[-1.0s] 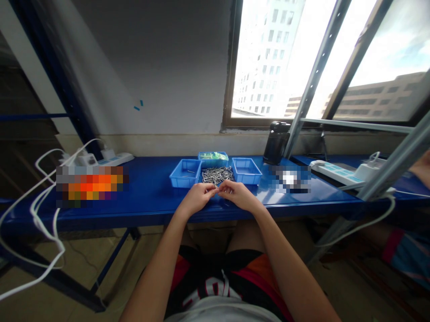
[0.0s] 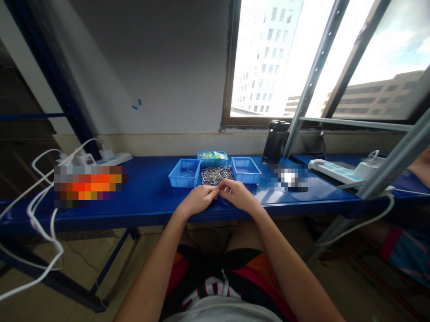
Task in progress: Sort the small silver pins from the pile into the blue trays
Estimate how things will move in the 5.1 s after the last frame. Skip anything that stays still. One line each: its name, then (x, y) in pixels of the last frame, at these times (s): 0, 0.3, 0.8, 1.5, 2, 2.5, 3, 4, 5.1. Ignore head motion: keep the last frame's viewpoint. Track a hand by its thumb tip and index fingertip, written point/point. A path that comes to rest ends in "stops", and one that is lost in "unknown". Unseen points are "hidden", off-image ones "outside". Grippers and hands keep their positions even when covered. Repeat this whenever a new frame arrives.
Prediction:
left hand: (220, 190)/(218, 201) (219, 189)/(219, 197) (217, 190)/(217, 192) (220, 192)/(220, 188) (217, 190)/(217, 192) (213, 190)/(211, 193) (198, 173)/(195, 177) (214, 187)/(215, 191) (216, 190)/(219, 190)

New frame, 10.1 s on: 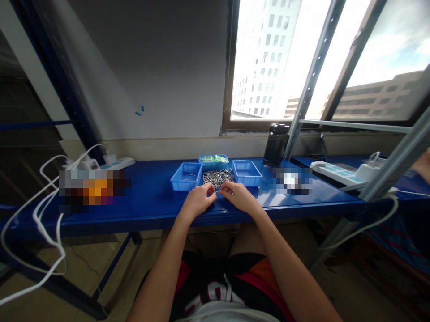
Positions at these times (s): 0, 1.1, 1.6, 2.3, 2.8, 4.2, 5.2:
left hand: (215, 194)/(215, 195) (215, 193)/(216, 193) (215, 193)/(216, 193) (219, 196)/(225, 192) (214, 194)/(215, 196) stops
right hand: (221, 192)/(221, 193) (221, 191)/(222, 193) (220, 193)/(221, 195) (224, 195)/(222, 198) (220, 194)/(221, 197) (222, 193)/(214, 188) (220, 191)/(220, 194)

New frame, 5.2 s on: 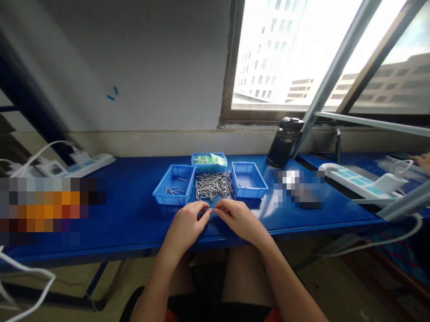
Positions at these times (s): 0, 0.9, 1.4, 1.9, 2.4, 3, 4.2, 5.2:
left hand: (210, 211)/(211, 211) (190, 205)/(191, 198) (197, 213)/(202, 206) (198, 219)/(201, 218) (204, 219)/(210, 217) (202, 215)/(204, 213) (202, 210)/(203, 208) (203, 211)/(204, 211)
right hand: (215, 211)/(214, 213) (219, 207)/(216, 205) (219, 208)/(215, 208) (219, 210)/(215, 210) (214, 215)/(210, 213) (212, 211)/(209, 212) (210, 214)/(206, 206) (212, 211)/(210, 210)

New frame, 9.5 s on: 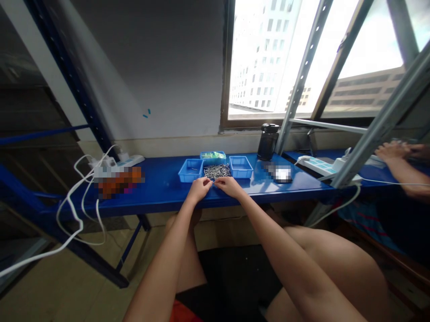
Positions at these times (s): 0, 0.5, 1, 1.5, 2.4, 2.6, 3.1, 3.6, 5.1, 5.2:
left hand: (212, 183)/(212, 185) (211, 184)/(211, 184) (214, 185)/(216, 187) (214, 186)/(214, 188) (212, 184)/(212, 185) (212, 184)/(212, 185) (213, 185)/(214, 187) (213, 184)/(213, 186) (193, 172)/(191, 174) (194, 172)/(191, 174)

